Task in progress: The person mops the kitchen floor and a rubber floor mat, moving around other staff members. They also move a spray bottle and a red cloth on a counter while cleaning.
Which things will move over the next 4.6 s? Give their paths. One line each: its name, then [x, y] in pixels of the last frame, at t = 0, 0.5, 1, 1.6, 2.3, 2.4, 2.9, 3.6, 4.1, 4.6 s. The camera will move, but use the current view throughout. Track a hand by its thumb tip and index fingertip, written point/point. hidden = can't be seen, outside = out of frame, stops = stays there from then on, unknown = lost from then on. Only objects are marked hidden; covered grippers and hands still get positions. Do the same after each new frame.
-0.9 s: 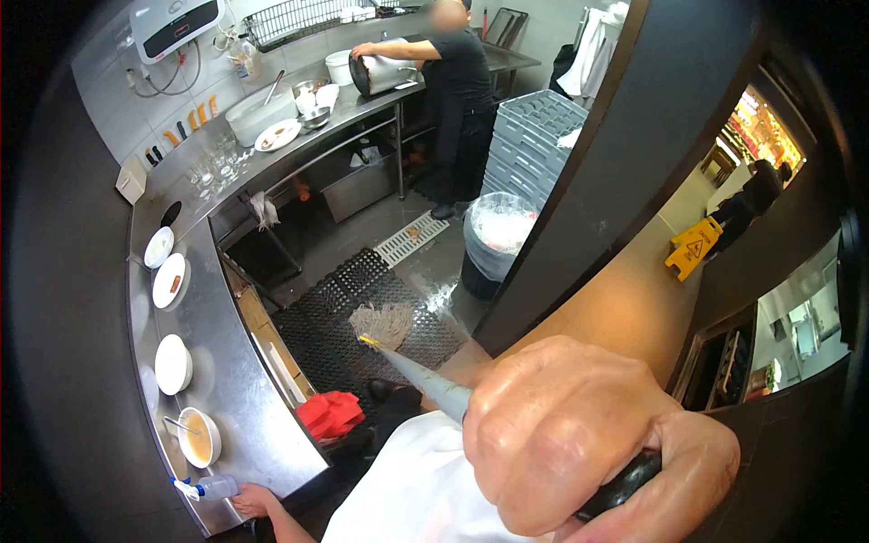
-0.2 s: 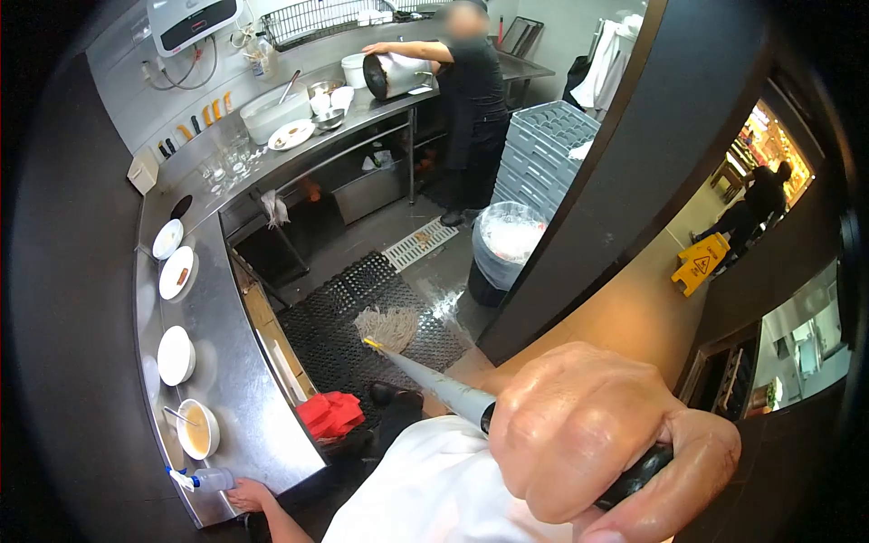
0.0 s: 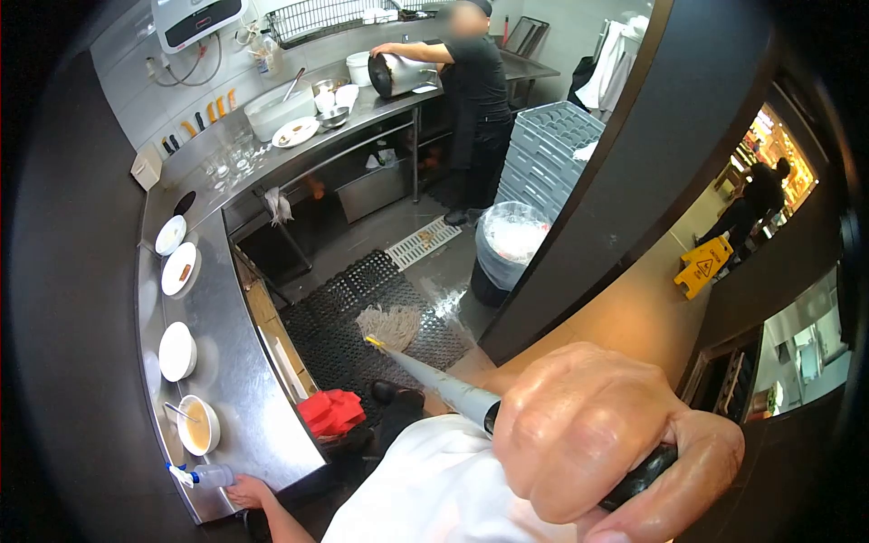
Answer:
string mop with gray handle: [430, 377] [435, 366] [423, 337] [396, 342] [376, 371] [373, 371] [371, 351] [359, 293] [395, 306] [421, 363]
left hand: [235, 477]/[226, 488] [234, 478]/[224, 487] [234, 477]/[226, 488] [235, 477]/[226, 487] [236, 478]/[224, 487] [235, 477]/[224, 487] [235, 477]/[224, 487] [234, 478]/[225, 488] [288, 470]/[269, 470] [322, 407]/[307, 395]
right hand: outside outside outside/[654, 537] outside [660, 534]/[667, 478] [672, 526]/[670, 474] [716, 408]/[708, 371] [654, 169]/[652, 166] [703, 153]/[678, 163] [754, 382]/[735, 367]

